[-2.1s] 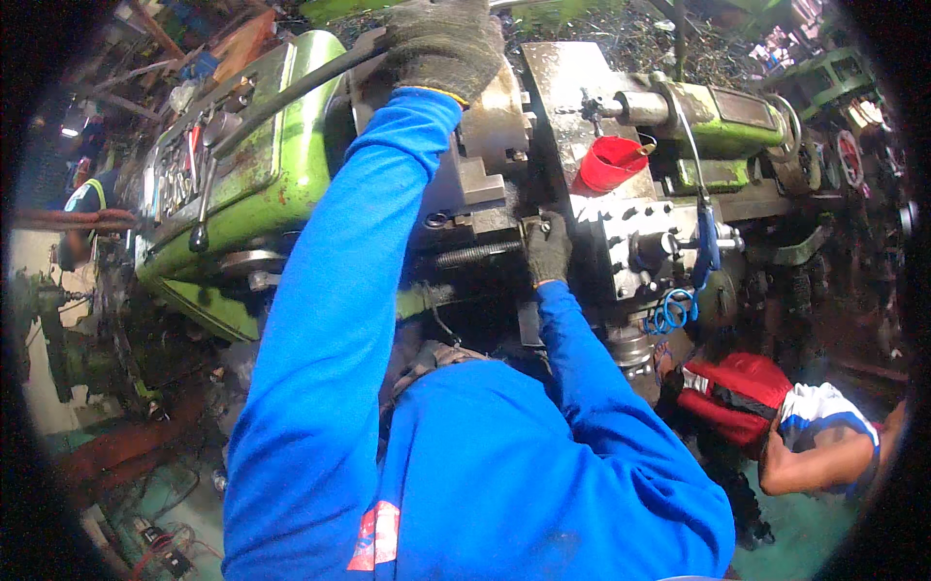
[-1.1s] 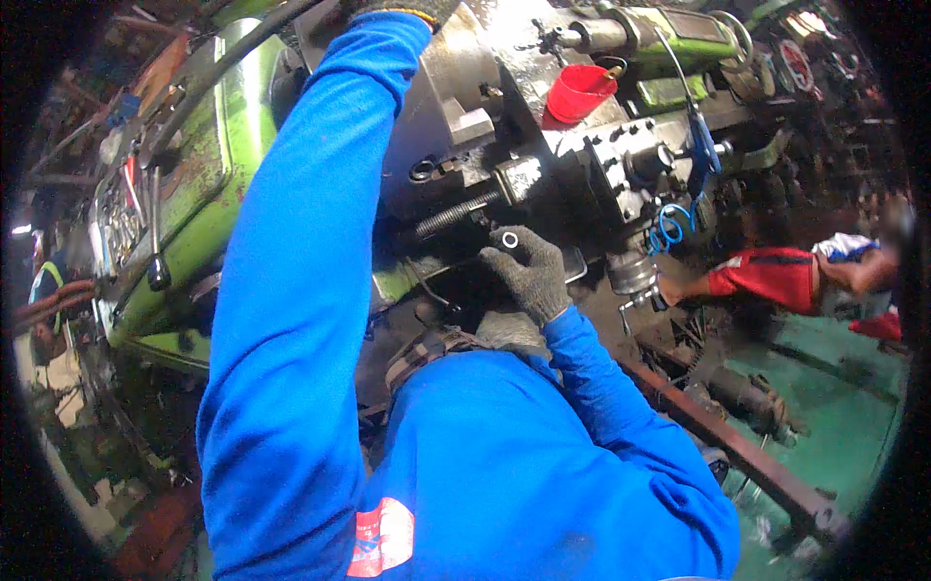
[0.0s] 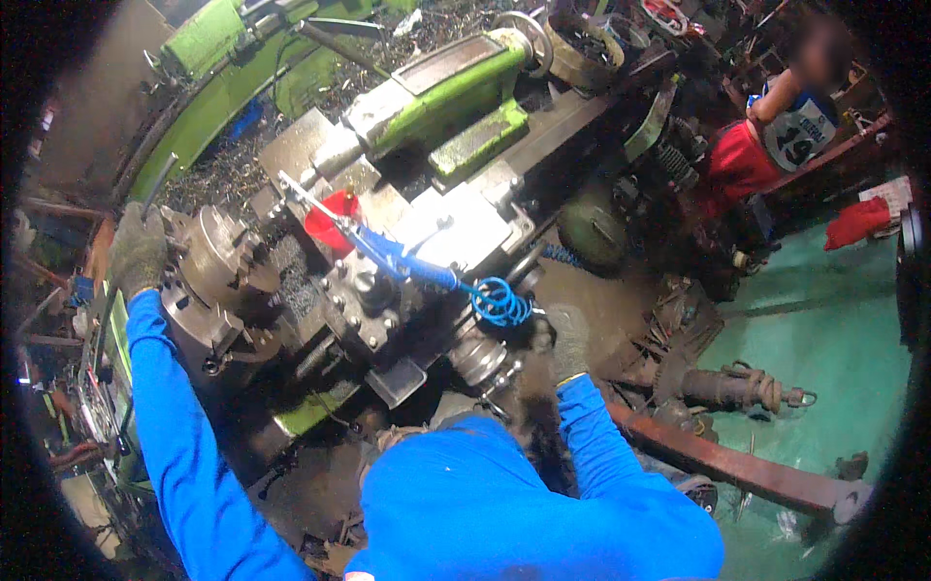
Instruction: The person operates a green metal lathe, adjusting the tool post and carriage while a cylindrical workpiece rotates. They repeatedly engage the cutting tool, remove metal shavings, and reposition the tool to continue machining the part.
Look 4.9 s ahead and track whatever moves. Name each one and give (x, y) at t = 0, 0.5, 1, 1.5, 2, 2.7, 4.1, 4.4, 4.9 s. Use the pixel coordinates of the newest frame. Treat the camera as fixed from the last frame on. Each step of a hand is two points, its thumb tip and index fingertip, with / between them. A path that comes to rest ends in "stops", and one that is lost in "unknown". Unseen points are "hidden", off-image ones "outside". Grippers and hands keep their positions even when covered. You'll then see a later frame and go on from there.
long T-handle chuck key: (137, 232) (134, 239) (149, 223) (162, 186) (148, 211) (137, 237) (146, 259) stops
small hollow metal sleeve: hidden hidden hidden hidden hidden (756, 486) (307, 456) (295, 434) (316, 353)
left hand: (151, 212)/(139, 210) (152, 216)/(143, 220) (168, 187)/(157, 197) (178, 159)/(163, 150) (169, 189)/(159, 191) (158, 210)/(145, 211) (155, 218)/(150, 212) (160, 217)/(152, 219) (163, 223)/(153, 224)
right hand: (549, 313)/(543, 313) (668, 76)/(662, 82) (547, 373)/(552, 366) (631, 496)/(633, 492) (697, 500)/(703, 501) (757, 490)/(762, 475) (310, 459)/(317, 450) (299, 443)/(301, 422) (321, 392)/(303, 371)

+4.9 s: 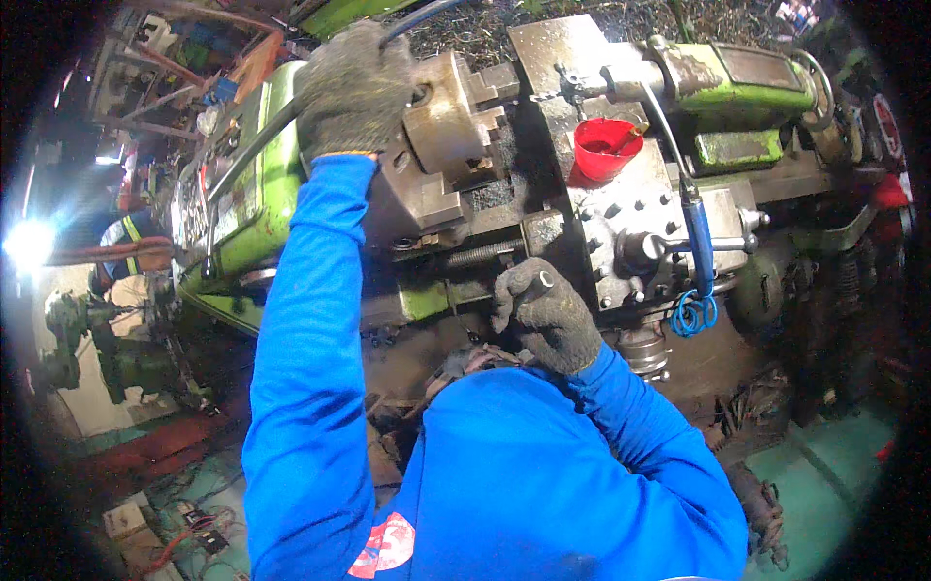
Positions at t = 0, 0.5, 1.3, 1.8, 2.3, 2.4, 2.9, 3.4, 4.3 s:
long T-handle chuck key: (342, 76) (340, 69) (350, 93) stops
small hollow metal sleeve: (543, 282) (534, 304) (513, 214) (500, 215) (519, 238) (513, 239) (528, 233) (534, 271) (474, 307)
left hand: (399, 45)/(379, 41) (393, 46)/(367, 50) (413, 68)/(390, 52) (429, 70)/(401, 59) (414, 73)/(395, 54) (415, 73)/(395, 56) (409, 71)/(389, 54) stops
right hand: (524, 326)/(515, 292) (514, 331)/(502, 304) (497, 230)/(505, 194) (519, 215)/(498, 193) (507, 253)/(504, 220) (525, 240)/(512, 212) (560, 216)/(520, 194) (541, 245)/(488, 218) (454, 340)/(456, 293)

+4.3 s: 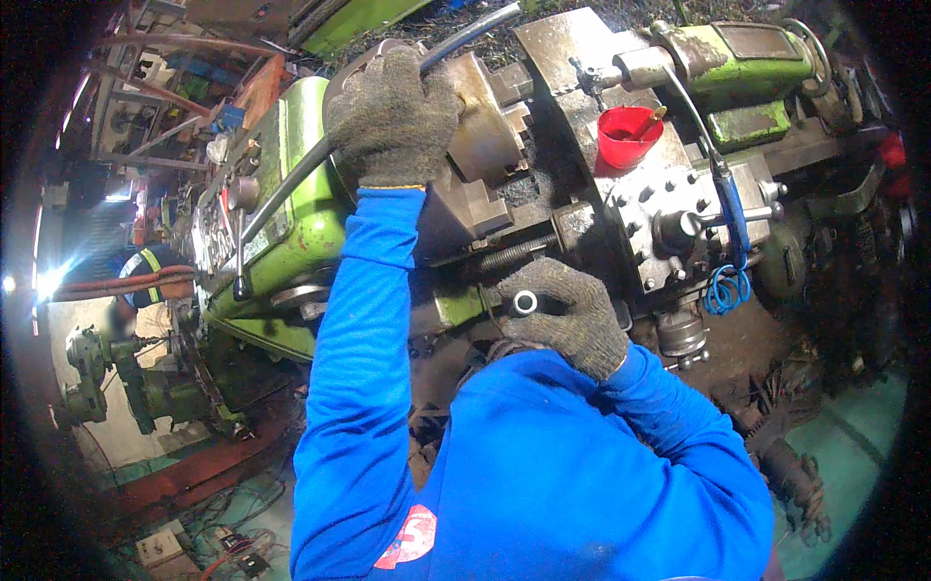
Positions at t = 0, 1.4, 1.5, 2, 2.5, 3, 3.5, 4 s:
small hollow metal sleeve: (525, 302) (532, 308) (519, 299) (551, 301) (557, 303) (549, 317) (546, 288) (552, 250)
right hand: (509, 337)/(506, 290) (524, 330)/(511, 292) (525, 319)/(521, 288) (576, 299)/(562, 282) (577, 305)/(567, 284) (566, 315)/(563, 291) (539, 309)/(541, 281) (562, 279)/(550, 247)

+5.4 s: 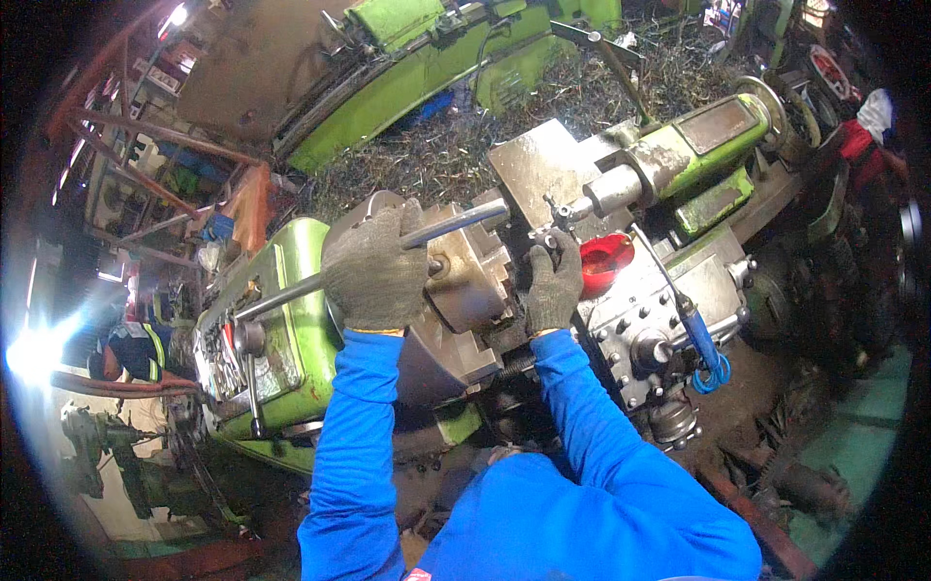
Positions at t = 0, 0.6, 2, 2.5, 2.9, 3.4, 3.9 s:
long T-handle chuck key: (371, 259) (361, 232) (360, 242) stops
small hollow metal sleeve: (548, 243) (519, 237) (517, 245) (514, 245) stops
left hand: (410, 237)/(405, 218) (412, 194)/(387, 214) stops
right hand: (543, 250)/(559, 230) (514, 239)/(527, 221) (524, 239)/(524, 225) (517, 245)/(517, 231) stops

